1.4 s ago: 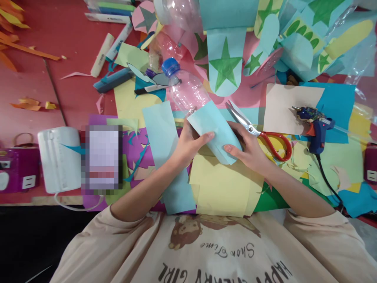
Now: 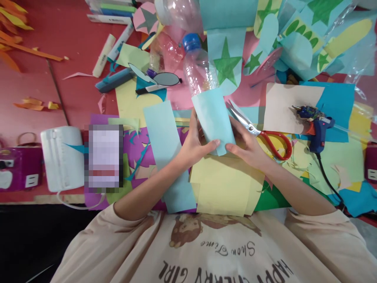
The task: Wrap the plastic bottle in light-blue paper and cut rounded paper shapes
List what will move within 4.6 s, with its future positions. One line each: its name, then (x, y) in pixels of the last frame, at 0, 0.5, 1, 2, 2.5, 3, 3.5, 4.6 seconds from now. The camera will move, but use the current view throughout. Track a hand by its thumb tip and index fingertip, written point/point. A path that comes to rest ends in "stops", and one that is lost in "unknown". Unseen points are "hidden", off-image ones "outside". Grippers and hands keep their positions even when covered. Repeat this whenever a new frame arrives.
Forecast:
clear plastic bottle wrapped in light-blue paper: (207, 95) (215, 86) (216, 86) (209, 87) (196, 106) (218, 91) (222, 85) (222, 85)
light-blue paper strip: (167, 152) (167, 152) (167, 152) (167, 152) (167, 152) (167, 152) (167, 152) (182, 160)
left hand: (222, 141)/(201, 101) (226, 148)/(203, 98) (226, 150)/(202, 99) (221, 141)/(210, 109) (194, 112)/(193, 103) (215, 127)/(212, 128) (194, 114)/(192, 118) (184, 121)/(176, 125)
right hand: (225, 146)/(223, 114) (226, 143)/(227, 110) (227, 142)/(228, 109) (222, 149)/(226, 113) (223, 154)/(219, 121) (277, 121)/(280, 102) (235, 135)/(243, 101) (221, 157)/(211, 151)

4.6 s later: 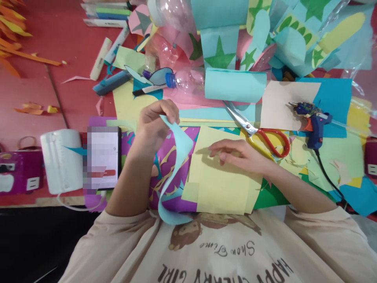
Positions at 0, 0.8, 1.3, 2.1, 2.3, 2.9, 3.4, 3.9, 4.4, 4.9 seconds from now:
light-blue paper strip: (180, 160) (183, 162) (186, 160) (225, 122) (222, 123) (214, 123) (228, 104) (229, 119) (216, 151) (219, 151)
left hand: (180, 120)/(172, 124) (195, 121)/(198, 113) (193, 121)/(192, 111) (199, 126)/(197, 102) (204, 136)/(214, 118) (204, 123)/(199, 129) (202, 125)/(197, 116) (213, 140)/(210, 115) (209, 130)/(207, 115) (210, 132)/(207, 120)
right hand: (218, 155)/(208, 150) (220, 146)/(211, 140) (217, 149)/(209, 150) (250, 123)/(238, 119) (243, 125)/(233, 118) (233, 127)/(235, 119) (247, 121)/(249, 103) (238, 123)/(241, 122) (225, 135)/(224, 121) (230, 131)/(229, 129)

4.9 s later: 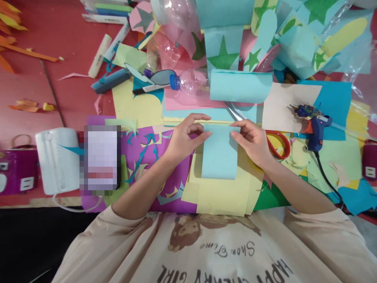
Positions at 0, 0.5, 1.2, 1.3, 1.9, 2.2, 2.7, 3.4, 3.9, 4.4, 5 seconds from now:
light-blue paper strip: (220, 152) (220, 153) (220, 153) (220, 153) (220, 153) (220, 151) (220, 151) (220, 152) (219, 152) (217, 168) (233, 128)
left hand: (211, 133)/(209, 121) (210, 135)/(210, 122) (210, 135)/(211, 122) (210, 135)/(211, 122) (209, 134)/(214, 125) (210, 132)/(212, 126) (210, 132)/(213, 126) (210, 133)/(214, 125) (209, 133)/(215, 124) (213, 144)/(222, 140) (211, 133)/(210, 116)
right hand: (231, 132)/(231, 131) (234, 128)/(236, 133) (233, 129)/(236, 134) (233, 129)/(236, 134) (234, 128)/(237, 134) (231, 131)/(237, 134) (231, 131)/(236, 134) (231, 131)/(236, 135) (231, 131)/(236, 134) (224, 144)/(232, 150) (257, 112)/(260, 126)

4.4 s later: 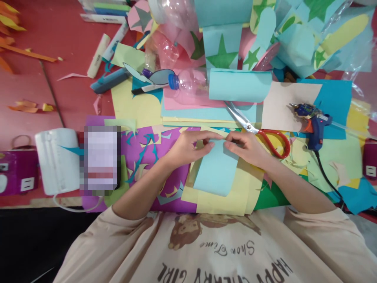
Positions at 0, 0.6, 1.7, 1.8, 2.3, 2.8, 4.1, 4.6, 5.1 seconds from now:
light-blue paper strip: (216, 167) (232, 127) (227, 114) (226, 114) (226, 114) (229, 110) (233, 113) (231, 160) (225, 147)
left hand: (212, 143)/(221, 139) (210, 133)/(209, 116) (197, 115)/(193, 111) (199, 116)/(193, 123) (197, 116)/(190, 119) (200, 121)/(202, 120) (206, 141)/(198, 97) (223, 166)/(231, 161) (229, 197)/(243, 174)
right hand: (223, 143)/(231, 150) (256, 111)/(260, 125) (258, 110)/(258, 120) (257, 110)/(258, 120) (258, 110)/(259, 121) (261, 109)/(261, 120) (263, 103)/(262, 115) (228, 134)/(234, 139) (226, 123)/(224, 125)

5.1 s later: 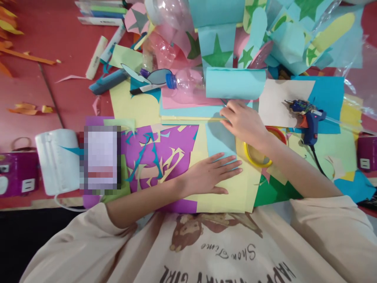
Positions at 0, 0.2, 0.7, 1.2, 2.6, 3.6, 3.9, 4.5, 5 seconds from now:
light-blue paper strip: (223, 144) (215, 146) (222, 149) stops
white marker pen: (148, 88) (148, 88) (151, 96) (153, 101) (226, 161) (226, 159) (229, 150) (237, 145) (242, 131)
scissors with red and yellow handles: (254, 132) (254, 132) (254, 132) (254, 132) (275, 140) (278, 141) (277, 141) stops
left hand: (228, 193)/(241, 170) (229, 194)/(242, 170) (165, 107)/(166, 103) (151, 109)/(145, 106) (214, 160)/(217, 160) (215, 158)/(217, 159) (216, 154)/(217, 155) (218, 148)/(219, 148) (184, 115)/(190, 114)
right hand: (223, 121)/(222, 122) (219, 139)/(217, 141) (222, 142)/(217, 146) (222, 142)/(218, 146) (284, 164)/(287, 147) (285, 165)/(288, 147) (283, 160)/(284, 147) (223, 144)/(213, 140) (241, 132)/(232, 130)

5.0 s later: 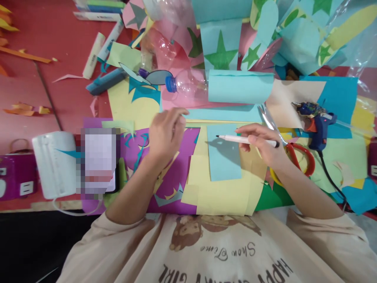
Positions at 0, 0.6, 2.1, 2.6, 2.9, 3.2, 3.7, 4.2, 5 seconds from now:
light-blue paper strip: (224, 152) (224, 152) (227, 154) (227, 157) (227, 160) stops
white marker pen: (247, 140) (257, 124) (245, 121) (267, 134) (244, 148) (241, 152) (238, 153) (236, 154) (240, 149)
left hand: (185, 118)/(191, 116) (235, 197)/(249, 172) (222, 163)/(227, 148) (217, 162)/(220, 133) (215, 158)/(219, 135) (215, 160)/(217, 134) stops
right hand: (245, 137)/(235, 135) (262, 121)/(251, 120) (256, 103)/(226, 112) (238, 133)/(237, 133) (224, 150)/(225, 149) (223, 153)/(223, 151) (221, 153)/(222, 154) (220, 155)/(221, 156) (224, 147)/(224, 149)

